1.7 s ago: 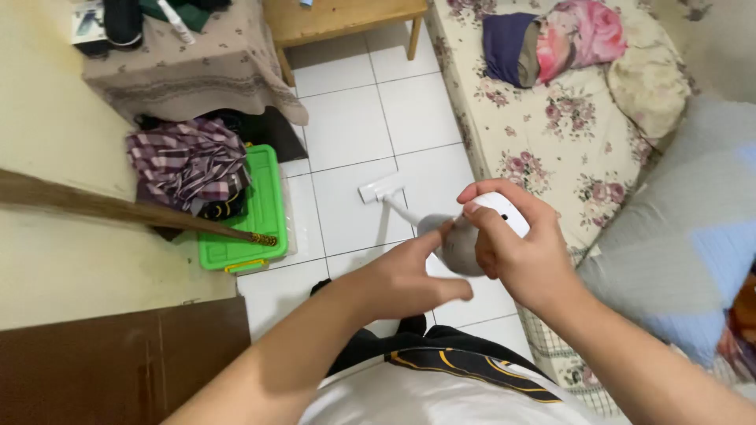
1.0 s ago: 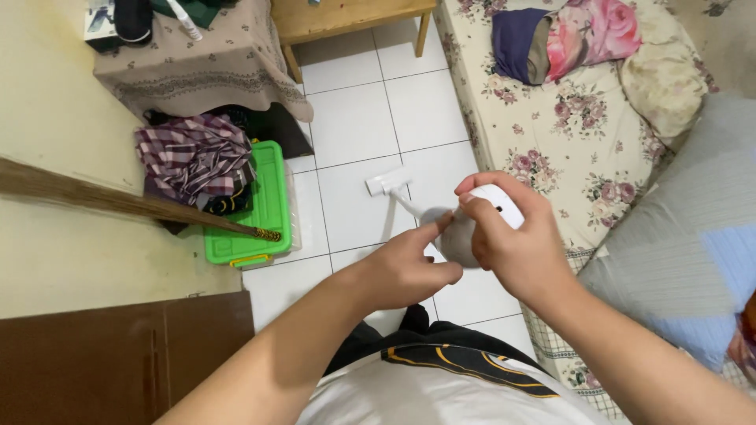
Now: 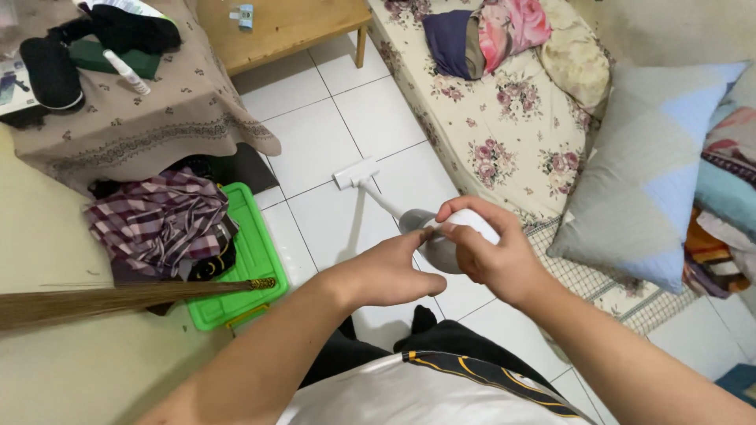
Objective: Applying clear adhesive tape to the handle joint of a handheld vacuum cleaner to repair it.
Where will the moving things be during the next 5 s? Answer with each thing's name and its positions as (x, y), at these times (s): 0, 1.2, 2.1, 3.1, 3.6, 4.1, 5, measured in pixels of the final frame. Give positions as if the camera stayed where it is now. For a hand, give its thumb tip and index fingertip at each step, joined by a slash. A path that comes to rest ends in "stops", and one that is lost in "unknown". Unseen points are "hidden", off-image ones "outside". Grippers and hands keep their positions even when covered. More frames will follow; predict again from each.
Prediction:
white stick vacuum cleaner: (435, 242) (493, 290) (581, 269) (544, 227) (568, 239) (522, 217) (575, 177)
left hand: (437, 286)/(434, 233) (484, 330)/(482, 284) (592, 307)/(551, 250) (554, 265)/(534, 235) (559, 279)/(528, 226) (529, 253)/(507, 207) (590, 208)/(560, 183)
right hand: (451, 230)/(442, 225) (501, 248)/(483, 246) (596, 227)/(581, 229) (562, 211)/(550, 213) (585, 197)/(560, 198) (537, 198)/(526, 199) (600, 153)/(588, 159)

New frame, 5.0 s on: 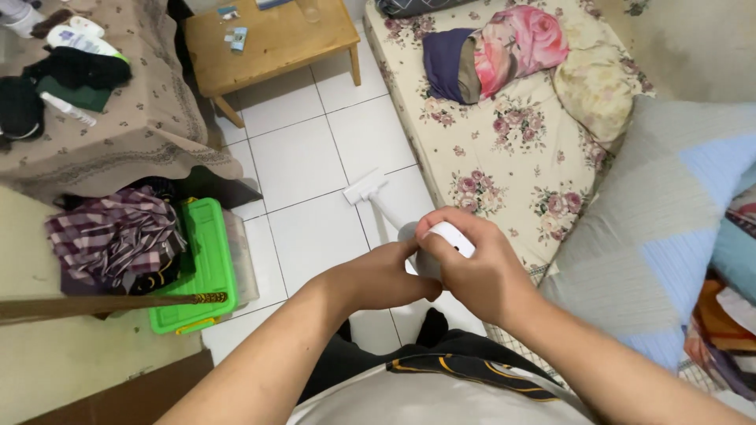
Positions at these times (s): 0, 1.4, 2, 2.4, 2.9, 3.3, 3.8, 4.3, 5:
white stick vacuum cleaner: (423, 254) (426, 247) (388, 266) (371, 250) (415, 259) (481, 300) (506, 311) (475, 295) (439, 289)
left hand: (438, 290)/(439, 252) (436, 275)/(429, 228) (378, 304)/(394, 238) (378, 285)/(382, 239) (427, 296)/(422, 249) (474, 307)/(479, 297) (506, 334)/(505, 306) (485, 337)/(477, 288) (447, 325)/(436, 273)
right hand: (427, 235)/(421, 239) (437, 204)/(427, 208) (404, 213)/(393, 219) (377, 228)/(372, 229) (421, 235)/(414, 240) (477, 268)/(469, 274) (506, 276)/(495, 285) (485, 281)/(478, 286) (454, 269)/(443, 271)

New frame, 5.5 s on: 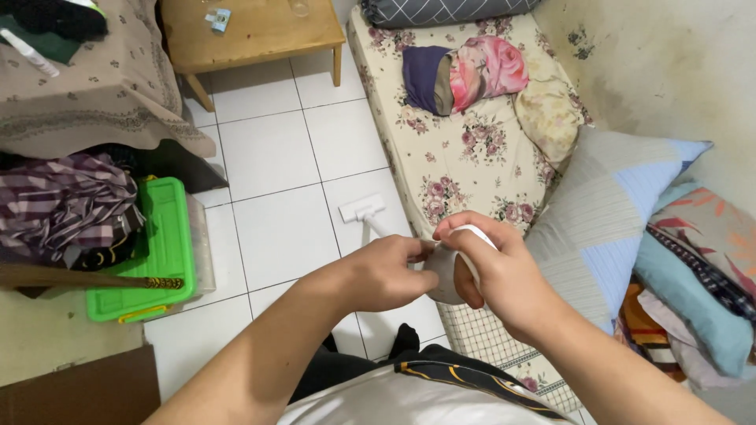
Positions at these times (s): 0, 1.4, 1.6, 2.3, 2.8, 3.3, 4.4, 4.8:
white stick vacuum cleaner: (441, 269) (455, 289) (446, 278) (498, 303) (489, 293) (476, 291) (449, 193) (412, 127)
left hand: (430, 282)/(436, 258) (445, 310)/(453, 287) (446, 303)/(445, 283) (500, 324)/(498, 302) (511, 330)/(496, 302) (485, 328)/(474, 278) (451, 220)/(446, 179) (413, 146)/(418, 131)
right hand: (451, 233)/(439, 240) (463, 254)/(450, 260) (457, 255)/(447, 259) (497, 275)/(487, 278) (499, 268)/(485, 278) (489, 262)/(476, 274) (472, 167)/(454, 178) (430, 98)/(419, 108)

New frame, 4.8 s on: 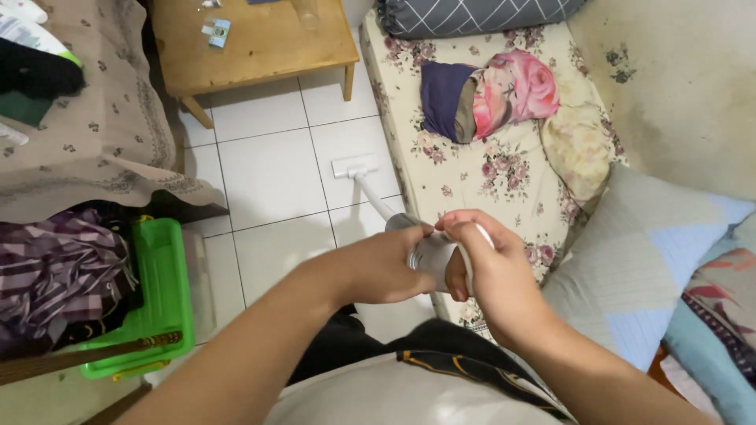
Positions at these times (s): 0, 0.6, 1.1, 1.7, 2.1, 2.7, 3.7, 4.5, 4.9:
white stick vacuum cleaner: (430, 253) (426, 193) (467, 135) (512, 108) (487, 107) (484, 108) (520, 110) (447, 158) (404, 155)
left hand: (431, 287)/(436, 239) (431, 243)/(422, 174) (493, 196)/(467, 143) (517, 165)/(488, 130) (496, 149)/(481, 129) (497, 155)/(473, 118) (528, 173)/(506, 138) (455, 223)/(442, 175) (410, 205)/(408, 151)
right hand: (455, 228)/(440, 230) (451, 156)/(437, 164) (488, 89)/(457, 104) (541, 44)/(504, 21) (512, 60)/(480, 57) (507, 61)/(477, 69) (555, 39)/(531, 53) (468, 102)/(463, 109) (408, 118)/(404, 125)

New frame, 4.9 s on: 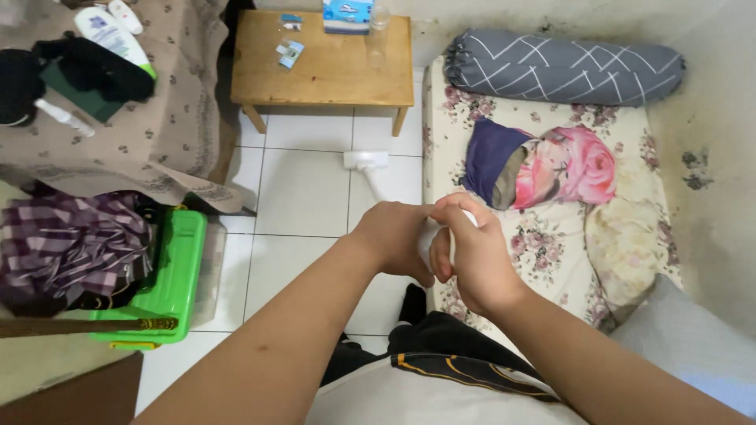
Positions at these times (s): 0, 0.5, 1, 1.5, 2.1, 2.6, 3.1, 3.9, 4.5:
white stick vacuum cleaner: (430, 240) (465, 235) (484, 215) (470, 213) (456, 201) (372, 225) (326, 238) (282, 238) (315, 303)
left hand: (424, 289)/(438, 229) (492, 310)/(465, 211) (489, 272)/(478, 202) (476, 256)/(465, 182) (458, 250)/(455, 184) (364, 283)/(375, 215) (313, 292)/(346, 214) (282, 302)/(315, 221) (319, 362)/(345, 275)
right hand: (441, 210)/(435, 215) (491, 182)/(480, 193) (508, 156)/(496, 166) (492, 171)/(483, 181) (476, 150)/(468, 163) (390, 169)/(381, 191) (343, 180)/(331, 200) (296, 163)/(273, 194) (327, 247)/(310, 263)

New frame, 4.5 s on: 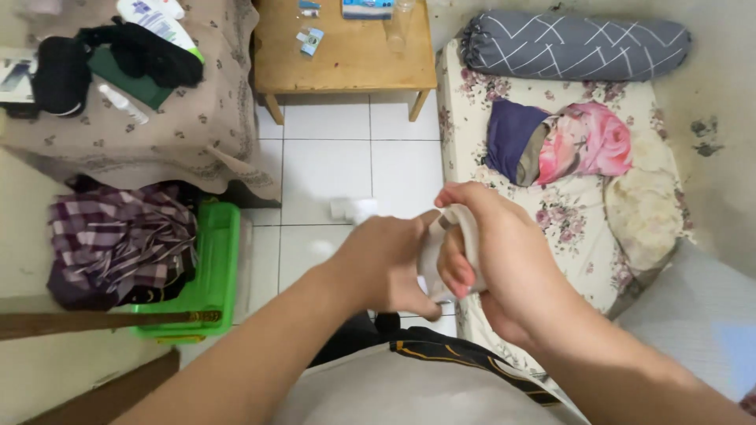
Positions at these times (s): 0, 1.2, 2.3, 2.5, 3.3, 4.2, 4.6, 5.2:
white stick vacuum cleaner: (431, 255) (373, 269) (278, 217) (282, 212) (280, 213) (397, 253) (455, 271) (448, 304)
left hand: (433, 314)/(442, 232) (368, 325)/(387, 222) (276, 270)/(313, 195) (281, 254)/(311, 189) (280, 264)/(303, 190) (401, 305)/(385, 234) (462, 321)/(445, 225) (462, 348)/(436, 266)
right hand: (459, 192)/(436, 211) (385, 212)/(373, 231) (283, 154)/(275, 171) (285, 166)/(277, 184) (278, 155)/(267, 177) (406, 202)/(390, 221) (461, 208)/(444, 238) (445, 253)/(434, 283)

